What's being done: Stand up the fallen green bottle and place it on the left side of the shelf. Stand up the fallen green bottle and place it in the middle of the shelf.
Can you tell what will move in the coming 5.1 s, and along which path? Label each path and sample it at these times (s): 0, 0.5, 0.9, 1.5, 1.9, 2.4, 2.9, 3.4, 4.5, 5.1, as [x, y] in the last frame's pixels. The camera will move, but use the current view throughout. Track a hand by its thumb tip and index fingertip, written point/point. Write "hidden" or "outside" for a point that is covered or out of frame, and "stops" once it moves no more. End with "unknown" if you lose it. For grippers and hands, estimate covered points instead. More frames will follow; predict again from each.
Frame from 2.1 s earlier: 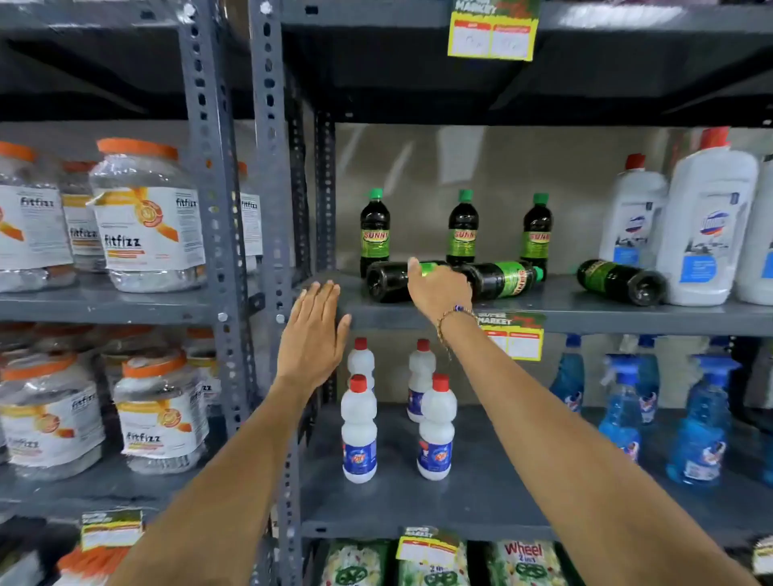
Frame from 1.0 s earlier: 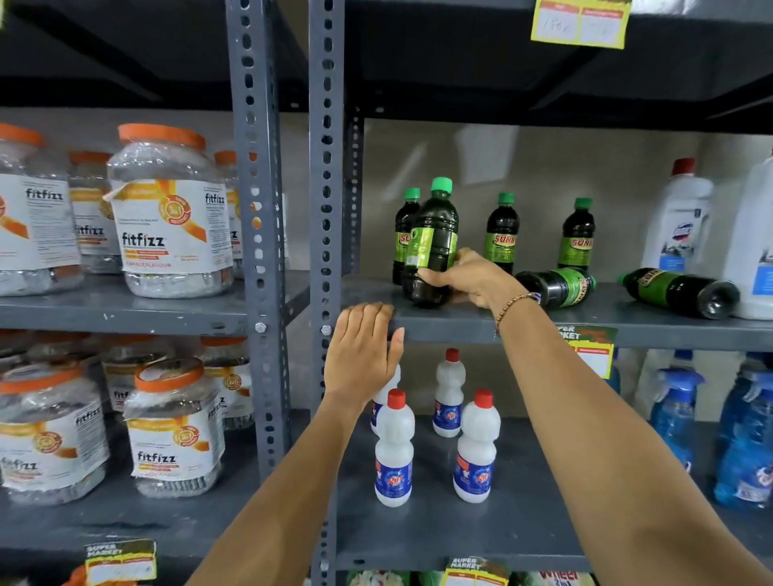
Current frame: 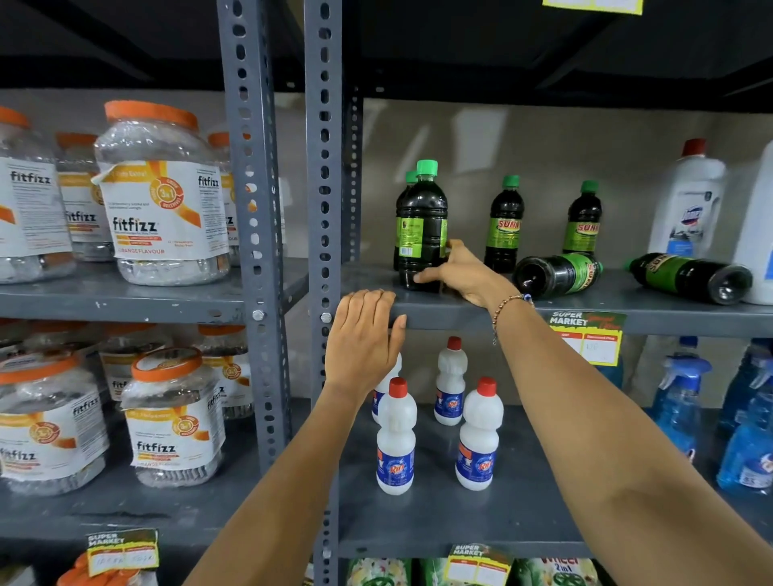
dark Sunny bottle with green label: [558, 274] [558, 274] [558, 274] [558, 274] [558, 274] [558, 274] [558, 274] [558, 274] [558, 274] [530, 273]
left hand: [397, 314]/[383, 297] [398, 314]/[383, 298] [397, 312]/[382, 298] [397, 313]/[382, 298] [396, 311]/[382, 297] [398, 314]/[383, 299] [411, 269]/[389, 267] [419, 277]/[408, 277] [414, 254]/[395, 269] [513, 310]/[494, 305]
right hand: [413, 284]/[433, 254] [407, 285]/[430, 257] [409, 286]/[443, 245] [406, 283]/[417, 261] [406, 278]/[429, 253] [403, 290]/[419, 263] [437, 277]/[435, 265] [436, 278]/[434, 267] [473, 246]/[472, 251] [535, 246]/[579, 245]

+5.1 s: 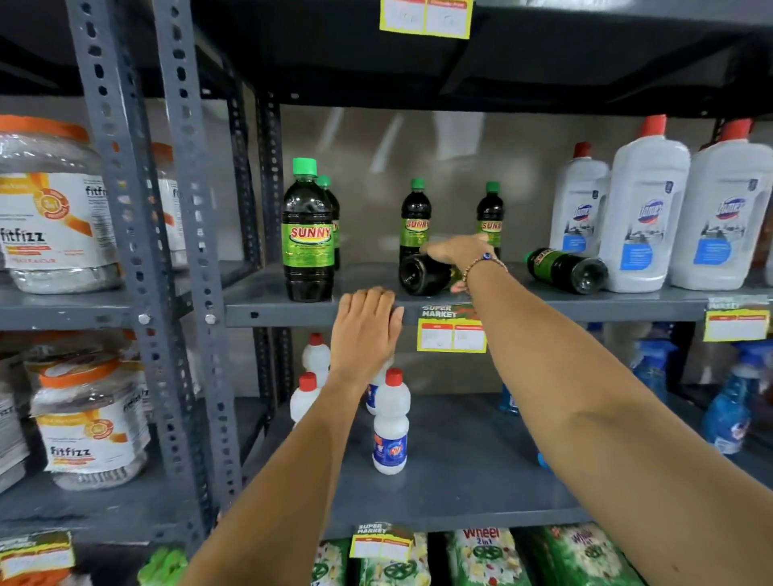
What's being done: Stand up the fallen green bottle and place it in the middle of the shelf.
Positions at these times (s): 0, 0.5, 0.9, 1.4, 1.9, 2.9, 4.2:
dark Sunny bottle with green label: [430, 272] [440, 262] [428, 235] stops
left hand: [394, 308]/[383, 304] [397, 309]/[383, 306] [398, 309]/[384, 302] [395, 309]/[383, 301] [399, 310]/[385, 304] [399, 309]/[385, 303] [432, 278]/[418, 270]
right hand: [421, 248]/[469, 246] [435, 249]/[452, 249] [436, 263]/[452, 238] [439, 283]/[444, 253] [436, 288]/[436, 266] [430, 285]/[439, 260] [447, 277]/[445, 261]

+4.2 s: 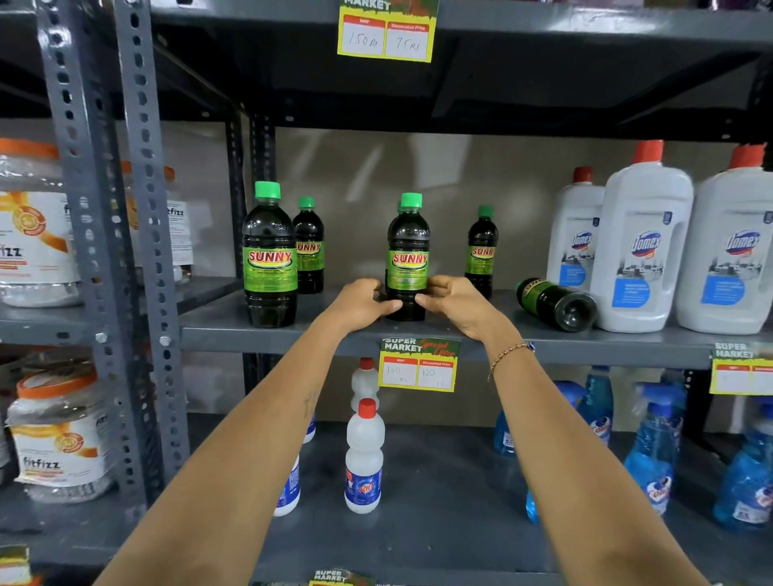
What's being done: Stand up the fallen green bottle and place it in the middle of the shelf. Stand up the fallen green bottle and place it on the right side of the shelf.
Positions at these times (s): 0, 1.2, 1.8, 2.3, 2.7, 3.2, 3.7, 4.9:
dark Sunny bottle with green label: [556, 303] [556, 303] [556, 303] [548, 303] [528, 302] [517, 293] [518, 264] [505, 262]
left hand: [401, 305]/[390, 295] [392, 318]/[378, 296] [431, 305]/[423, 312] [504, 336]/[485, 338] [502, 336]/[481, 342] [481, 337]/[461, 337] stops
right hand: [418, 304]/[420, 286] [411, 311]/[409, 289] [465, 292]/[464, 289] [569, 282]/[580, 289] [515, 284]/[528, 295] [504, 289]/[519, 300] [500, 299]/[531, 281] [490, 312]/[508, 284]

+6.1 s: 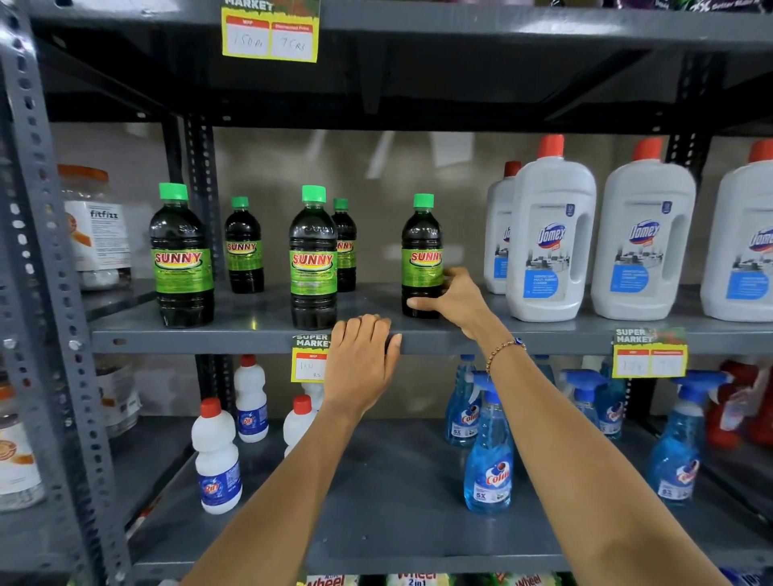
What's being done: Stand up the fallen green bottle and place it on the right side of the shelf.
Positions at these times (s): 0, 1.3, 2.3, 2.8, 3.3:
left hand: [392, 333]/[380, 327] [416, 302]/[410, 292] [428, 311]/[418, 294] [356, 265]/[349, 262] [300, 317]/[295, 301]
right hand: [407, 304]/[433, 277] [430, 304]/[428, 285] [444, 309]/[442, 286] [398, 285]/[401, 281] [316, 314]/[320, 298]

